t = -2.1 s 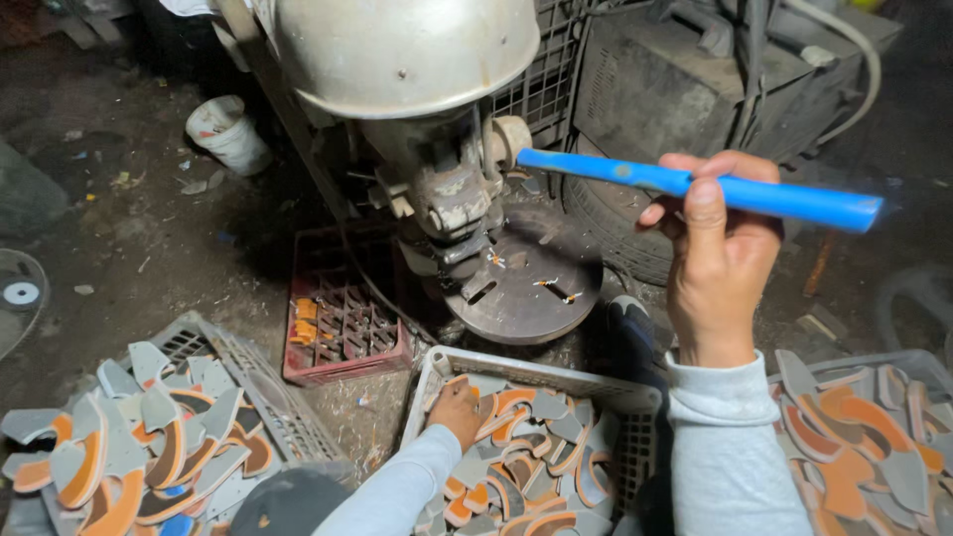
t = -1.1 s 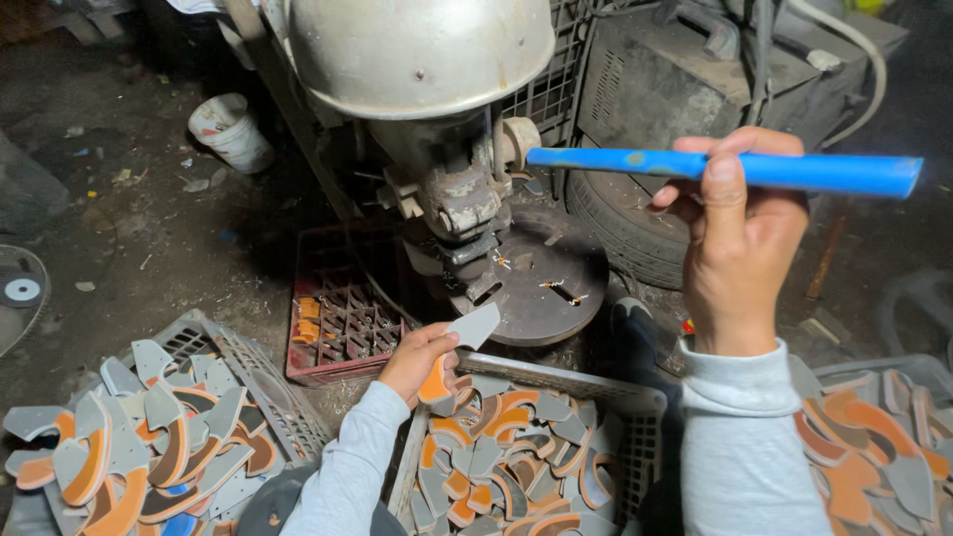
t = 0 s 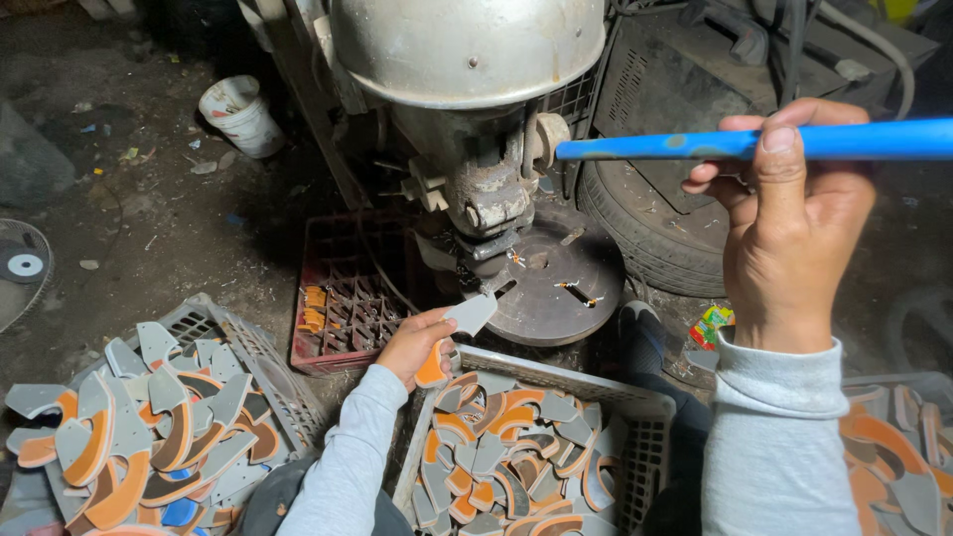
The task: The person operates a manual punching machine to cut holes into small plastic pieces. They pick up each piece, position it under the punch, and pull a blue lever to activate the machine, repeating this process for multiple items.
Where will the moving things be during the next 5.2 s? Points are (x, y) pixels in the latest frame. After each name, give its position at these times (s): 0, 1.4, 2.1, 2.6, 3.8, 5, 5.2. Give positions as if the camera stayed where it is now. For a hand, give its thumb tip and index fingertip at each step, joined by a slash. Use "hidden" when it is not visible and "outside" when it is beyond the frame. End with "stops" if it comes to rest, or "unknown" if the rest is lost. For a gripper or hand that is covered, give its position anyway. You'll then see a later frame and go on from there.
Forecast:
blue lever handle: (759, 144) (744, 204) (609, 250) (767, 112) (748, 163) (742, 179) (744, 207)
curved grey and orange plastic piece: (454, 329) (456, 328) (461, 331) (466, 319) (473, 314) stops
left hand: (454, 324)/(462, 313) (454, 323)/(463, 313) (462, 322)/(463, 334) (456, 311)/(462, 323) (470, 307)/(476, 322) stops
right hand: (776, 135)/(779, 132) (767, 207)/(768, 199) (665, 306)/(660, 300) (808, 92)/(797, 96) (792, 155)/(782, 155) (784, 174)/(773, 174) (780, 217)/(769, 210)

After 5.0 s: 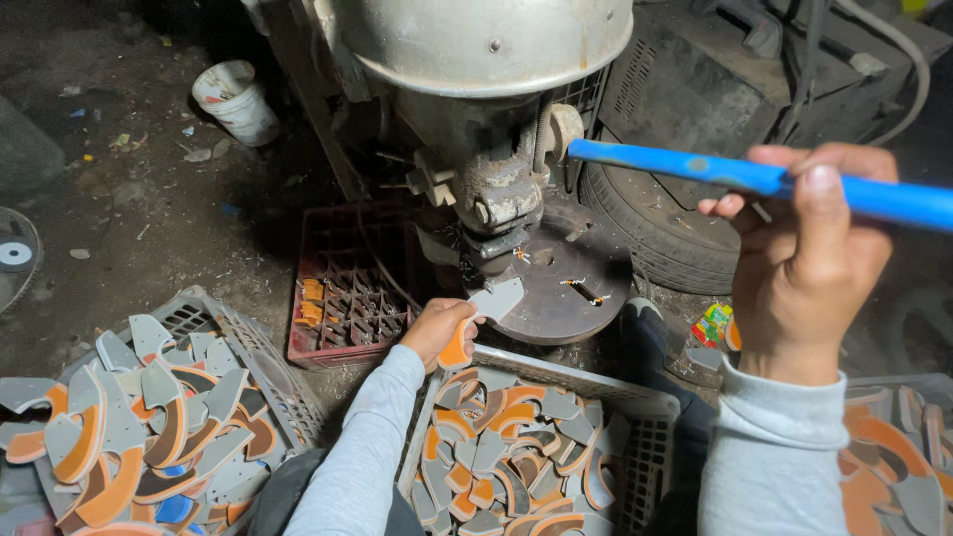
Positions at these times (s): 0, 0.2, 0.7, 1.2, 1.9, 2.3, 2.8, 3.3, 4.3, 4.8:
blue lever handle: (771, 180) (770, 209) (619, 242) (791, 154) (791, 138) (776, 161) (754, 219) (618, 242) (792, 116) (778, 209)
curved grey and orange plastic piece: (476, 313) (478, 311) (479, 308) (477, 310) (475, 301) (476, 302) (476, 302) (475, 298) (217, 367) (227, 415)
left hand: (474, 305)/(482, 320) (475, 304)/(481, 318) (475, 303)/(481, 319) (474, 301)/(480, 318) (470, 288)/(475, 304) (471, 289)/(476, 305) (471, 290)/(475, 306) (471, 291)/(475, 300) (238, 365)/(233, 367) (508, 431)/(510, 418)
right hand: (819, 175)/(805, 175) (810, 220)/(797, 213) (686, 304)/(673, 302) (853, 149)/(808, 165) (863, 138)/(820, 153) (847, 157)/(807, 171) (812, 238)/(786, 233) (690, 302)/(675, 301) (835, 101)/(810, 105) (817, 210)/(799, 208)

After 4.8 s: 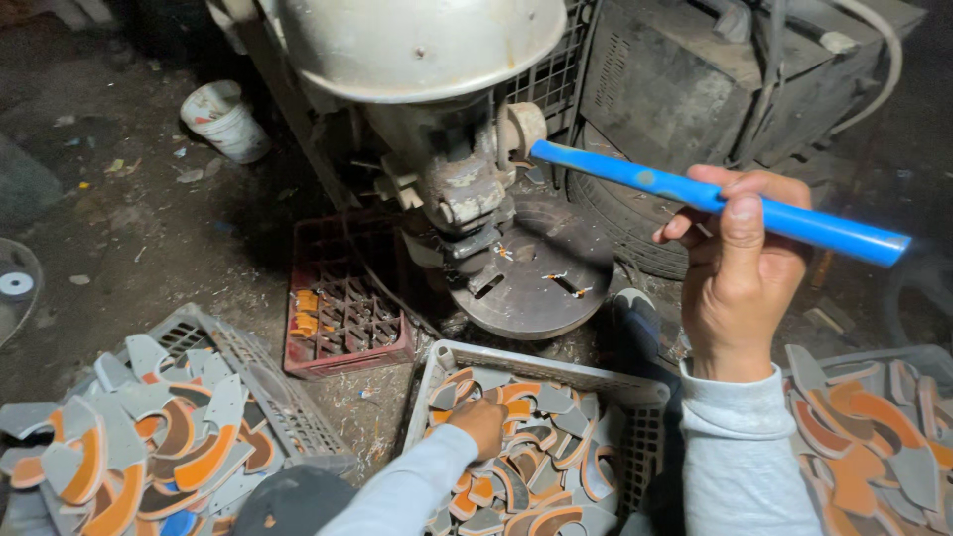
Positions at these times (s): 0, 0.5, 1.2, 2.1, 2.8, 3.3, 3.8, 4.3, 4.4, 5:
blue lever handle: (715, 199) (716, 202) (695, 188) (719, 150) (721, 151) (718, 155) (686, 218) (613, 247) (613, 249) (641, 248)
curved grey and orange plastic piece: hidden hidden (449, 345) (435, 326) stops
left hand: (496, 430)/(498, 417) (516, 429)/(519, 409) (439, 356)/(449, 326) (434, 320)/(442, 314) (432, 319)/(440, 311) (432, 320)/(440, 312) (429, 315)/(437, 320) (432, 315)/(440, 328) stops
right hand: (747, 199)/(736, 197) (746, 202)/(734, 200) (729, 195)/(723, 184) (747, 139)/(736, 138) (746, 136)/(739, 140) (742, 145)/(735, 147) (729, 226)/(714, 216) (671, 280)/(657, 273) (667, 279)/(655, 273) (697, 265)/(677, 256)

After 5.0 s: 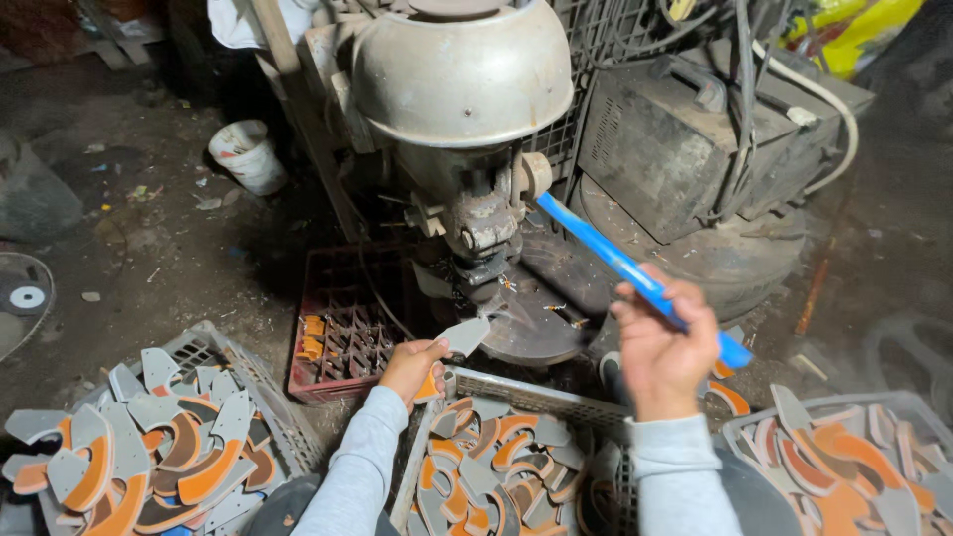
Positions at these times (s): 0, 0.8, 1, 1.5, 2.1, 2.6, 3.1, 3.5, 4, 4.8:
blue lever handle: (640, 278) (704, 185) (703, 188) (695, 217) (620, 284) (591, 273) (584, 271) (581, 267) (713, 141) (719, 119)
curved grey and orange plastic piece: (448, 348) (465, 338) (465, 338) (467, 338) (469, 340) (468, 337) (467, 339) (467, 337) (464, 345) (464, 329)
left hand: (447, 340)/(450, 354) (462, 333)/(464, 341) (462, 332)/(463, 343) (462, 331)/(467, 341) (464, 333)/(470, 342) (464, 330)/(472, 338) (464, 331)/(473, 339) (463, 332)/(468, 341) (461, 338)/(465, 346) (456, 323)/(463, 333)
right hand: (689, 294)/(672, 286) (725, 165)/(711, 172) (724, 170)/(711, 176) (724, 206)/(713, 200) (667, 309)/(654, 303) (642, 308)/(633, 304) (631, 311)/(623, 299) (626, 311)/(618, 293) (713, 107)/(689, 137) (708, 94)/(692, 115)

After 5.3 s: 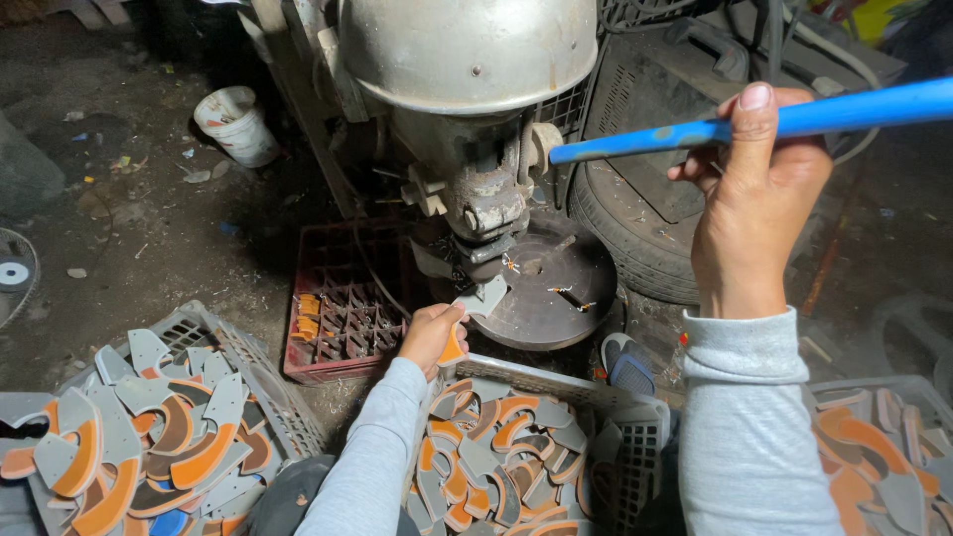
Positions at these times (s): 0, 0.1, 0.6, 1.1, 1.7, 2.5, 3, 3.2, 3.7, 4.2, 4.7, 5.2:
blue lever handle: (759, 127) (759, 134) (754, 154) (753, 165) (641, 262) (761, 103) (722, 207) (717, 223) (713, 235) (709, 239) (761, 162) (746, 110)
curved grey and orange plastic piece: (468, 310) (468, 309) (467, 309) (467, 309) (472, 305) (466, 338) (369, 374) (172, 407) (151, 466) stops
curved grey plastic piece with orange edge: hidden hidden hidden hidden hidden hidden hidden hidden hidden (540, 461) (457, 345) (451, 337)
left hand: (461, 304)/(467, 320) (461, 303)/(467, 319) (460, 303)/(466, 320) (460, 302)/(466, 320) (462, 300)/(466, 317) (462, 332)/(463, 346) (371, 381)/(373, 373) (192, 408)/(193, 390) (521, 497)/(521, 477) (532, 464)/(521, 437) (456, 337)/(465, 338) (448, 328)/(455, 321)
right hand: (760, 96)/(736, 123) (759, 102)/(733, 132) (752, 125)/(731, 149) (755, 137)/(733, 158) (685, 291)/(669, 282) (744, 83)/(723, 100) (731, 191)/(719, 190) (724, 218)/(715, 213) (725, 233)/(716, 226) (720, 235)/(709, 227) (753, 150)/(734, 156) (749, 91)/(727, 105)

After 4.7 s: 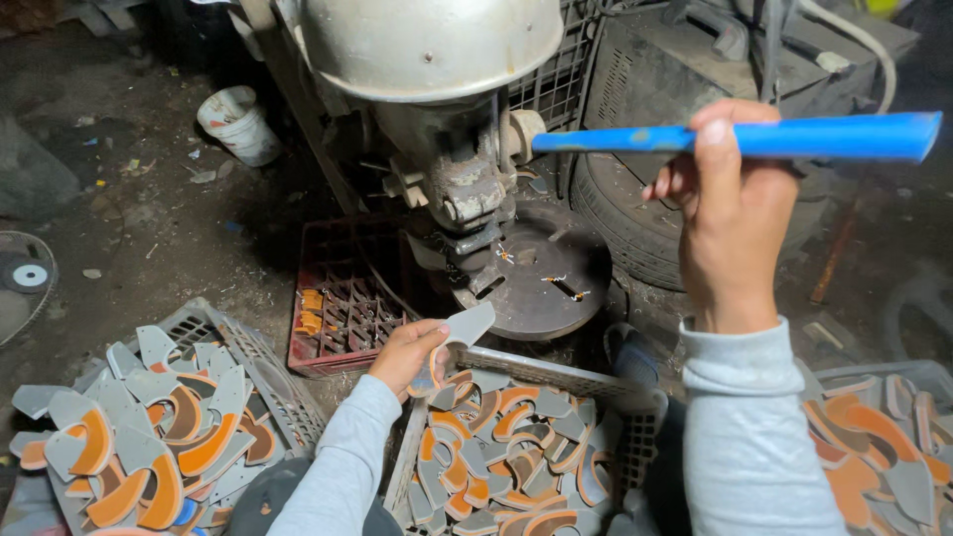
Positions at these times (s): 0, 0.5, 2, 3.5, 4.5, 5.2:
blue lever handle: (730, 140) (709, 86) (712, 130) (632, 254) (701, 66) (711, 104)
curved grey plastic piece with orange edge: (450, 338) (445, 329) (444, 326) (446, 329) (452, 319) (464, 312)
left hand: (448, 330)/(459, 330) (441, 321)/(450, 314) (442, 318)/(451, 309) (442, 317)/(450, 329) (442, 314)/(449, 325) (458, 308)/(466, 320)
right hand: (719, 128)/(703, 135) (708, 65)/(692, 82) (718, 113)/(703, 126) (672, 278)/(664, 267) (711, 36)/(689, 59) (723, 91)/(704, 100)

